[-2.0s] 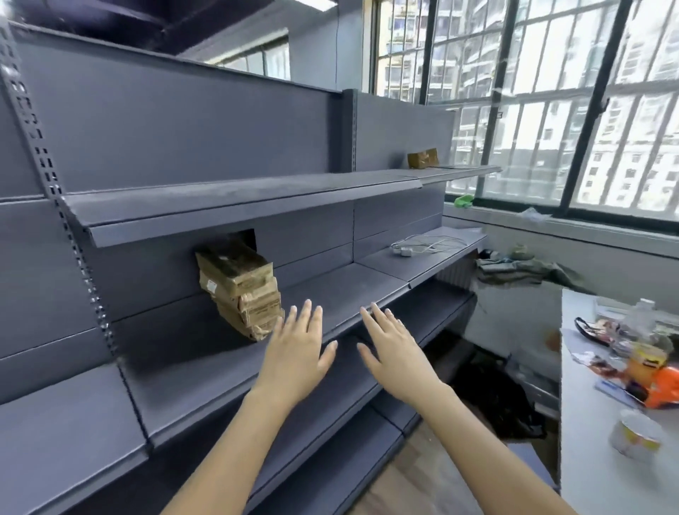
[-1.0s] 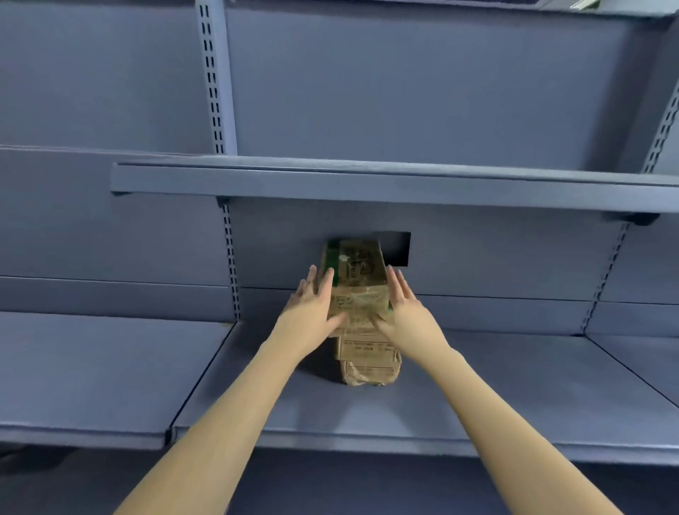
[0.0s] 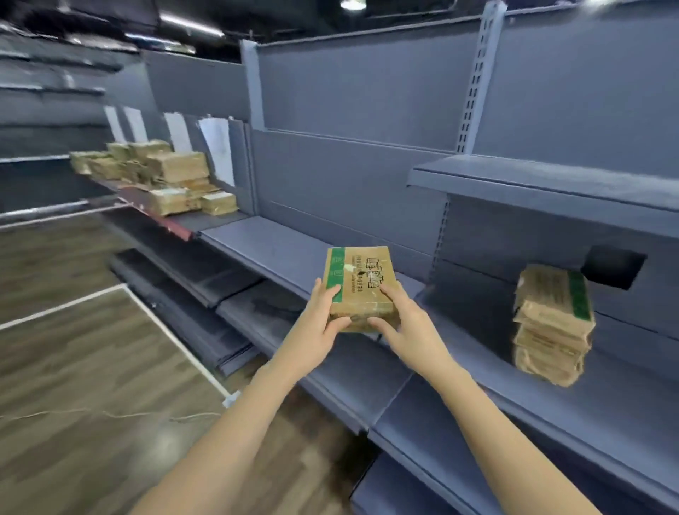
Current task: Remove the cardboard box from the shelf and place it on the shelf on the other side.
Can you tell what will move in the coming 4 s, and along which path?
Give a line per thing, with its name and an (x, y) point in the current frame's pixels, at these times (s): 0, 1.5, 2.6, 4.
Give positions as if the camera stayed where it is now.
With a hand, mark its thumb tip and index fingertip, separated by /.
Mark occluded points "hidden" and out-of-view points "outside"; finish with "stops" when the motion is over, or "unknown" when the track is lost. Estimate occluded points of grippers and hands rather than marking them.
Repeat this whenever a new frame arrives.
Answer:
flat green-striped cardboard box: (361, 285) outside (42, 146) (96, 130)
left hand: (347, 313)/(339, 279) outside (19, 147)/(20, 137) (59, 122)/(66, 125)
right hand: (369, 315)/(378, 279) outside (29, 149)/(27, 136) (60, 131)/(68, 125)

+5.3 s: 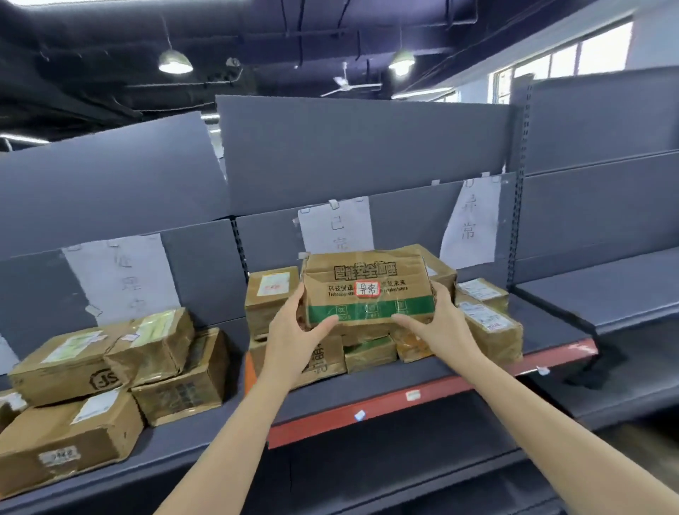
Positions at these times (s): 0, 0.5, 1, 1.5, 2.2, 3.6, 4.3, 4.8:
flat green-striped cardboard box: (367, 292) (538, 294) (550, 244) (496, 239) (476, 282) (442, 286) stops
left hand: (339, 315)/(308, 276) (530, 317)/(495, 278) (553, 257)/(527, 238) (498, 246)/(486, 237) (479, 280)/(469, 272) (523, 243)/(510, 238) outside outside
right hand: (393, 314)/(419, 282) (583, 323)/(594, 290) (600, 252)/(604, 226) (533, 236)/(533, 221) (508, 276)/(507, 267) (546, 246)/(541, 233) outside outside

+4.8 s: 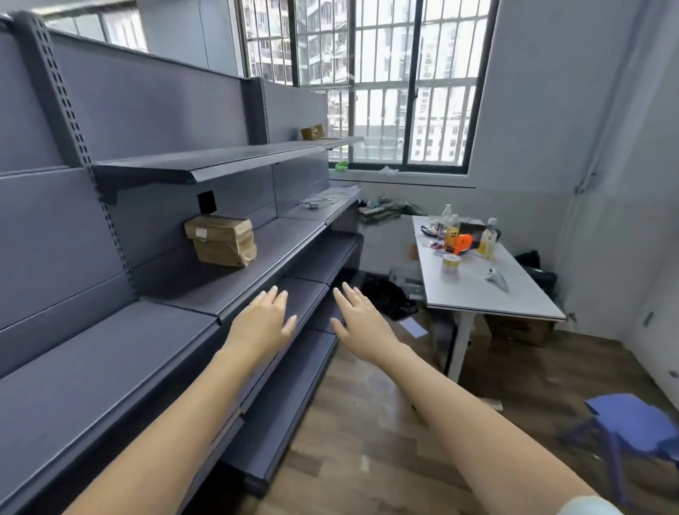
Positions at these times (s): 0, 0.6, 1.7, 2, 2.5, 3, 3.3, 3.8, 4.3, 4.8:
green-striped cardboard box marked X4: (219, 228) (219, 228) (221, 226) (222, 219) (231, 256) outside hidden hidden hidden hidden
left hand: (294, 311)/(284, 283) (290, 219)/(278, 209) (247, 227)/(216, 220) (252, 221)/(219, 211) (277, 250)/(241, 244) (356, 450)/outside unknown
right hand: (332, 315)/(337, 282) (313, 227)/(310, 211) (245, 229)/(232, 215) (248, 224)/(232, 209) (278, 254)/(241, 233) (347, 469)/outside unknown

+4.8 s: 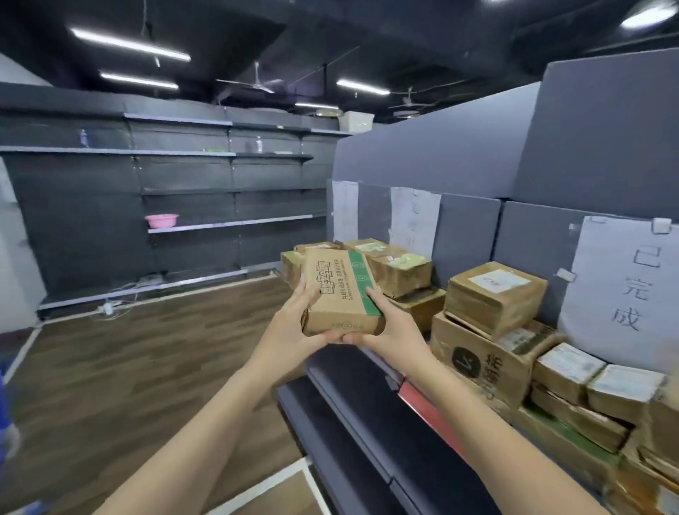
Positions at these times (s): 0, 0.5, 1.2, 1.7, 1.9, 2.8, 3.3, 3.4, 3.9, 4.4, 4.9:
green-striped cardboard box marked X4: (341, 291) (372, 224) (386, 230) (397, 250) (391, 243) (396, 237) (432, 270) (461, 290) outside outside outside
left hand: (341, 333)/(320, 278) (371, 254)/(367, 222) (391, 265)/(403, 231) (399, 271)/(408, 238) (403, 270)/(417, 239) (401, 234)/(401, 227) (433, 303)/(447, 247) (459, 325)/(474, 262) outside outside outside
right hand: (341, 338)/(366, 284) (374, 257)/(396, 230) (423, 256)/(427, 246) (456, 267)/(444, 257) (406, 266)/(438, 249) (427, 262)/(470, 256) (455, 323)/(520, 298) (490, 360)/(570, 338) unknown

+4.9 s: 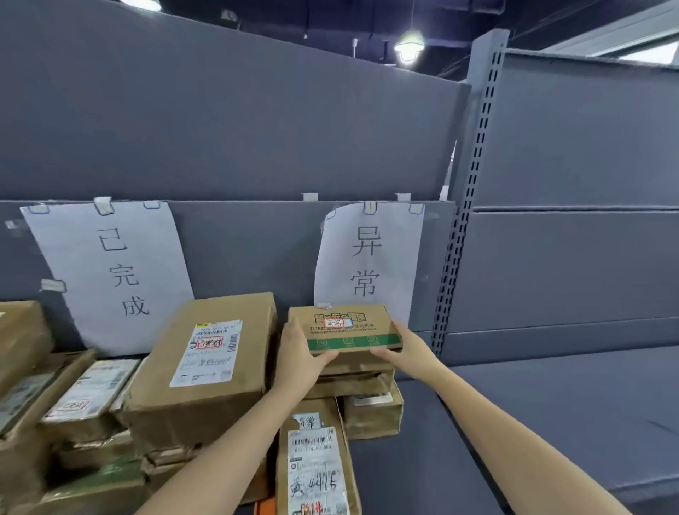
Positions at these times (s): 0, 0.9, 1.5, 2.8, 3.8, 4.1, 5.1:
left hand: (336, 352)/(312, 317) (623, 335)/(603, 301) outside outside outside outside unknown
right hand: (371, 347)/(380, 324) outside outside outside outside outside unknown

